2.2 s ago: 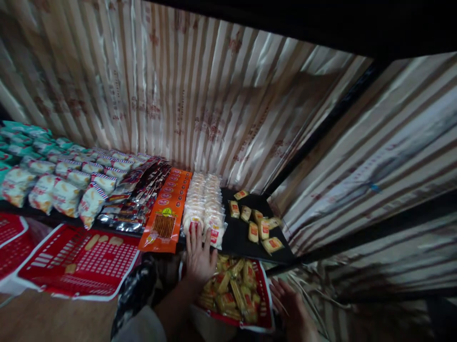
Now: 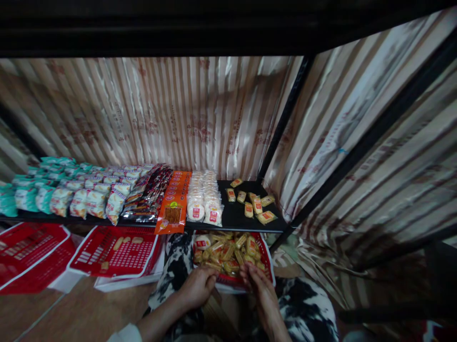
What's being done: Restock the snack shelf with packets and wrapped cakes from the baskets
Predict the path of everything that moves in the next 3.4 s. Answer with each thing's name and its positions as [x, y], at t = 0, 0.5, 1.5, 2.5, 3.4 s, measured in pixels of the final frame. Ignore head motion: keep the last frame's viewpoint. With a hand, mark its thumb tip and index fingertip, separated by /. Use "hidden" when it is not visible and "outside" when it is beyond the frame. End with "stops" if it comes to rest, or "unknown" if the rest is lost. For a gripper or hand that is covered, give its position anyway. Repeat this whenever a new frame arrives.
left hand: [213, 278]/[221, 279] [192, 247]/[198, 249] [192, 172]/[194, 171] stops
right hand: [249, 267]/[246, 264] [232, 234]/[230, 235] [204, 168]/[201, 168] [203, 170]/[201, 168] [202, 172]/[201, 173]

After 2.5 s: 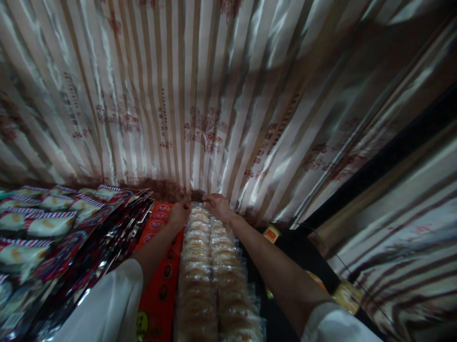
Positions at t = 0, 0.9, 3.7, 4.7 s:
left hand: [188, 209]/[190, 209] [188, 213]/[191, 213] [184, 256]/[180, 260] [182, 260]/[181, 262]
right hand: [205, 205]/[202, 201] [204, 212]/[202, 213] [205, 242]/[204, 242] [202, 262]/[204, 259]

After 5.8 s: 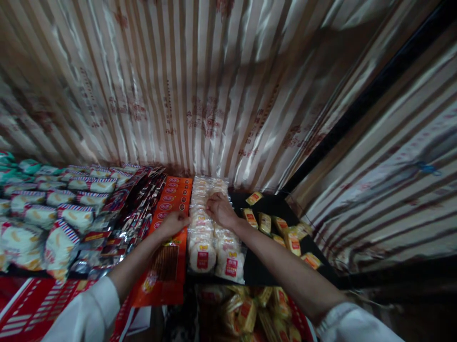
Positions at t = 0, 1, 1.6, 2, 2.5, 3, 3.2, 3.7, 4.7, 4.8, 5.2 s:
white rice cracker packet with red label: [210, 295] [210, 295] [210, 295] [210, 295] hidden hidden hidden [202, 274] [199, 258] stops
right hand: [206, 212]/[207, 211] [206, 219]/[207, 218] [208, 224]/[208, 224] [207, 234]/[211, 232] [216, 290]/[214, 291] [229, 310]/[220, 293] [230, 322]/[221, 316] [212, 279]/[203, 263] [203, 265]/[200, 262] [205, 264]/[201, 261] [237, 181]/[234, 179]

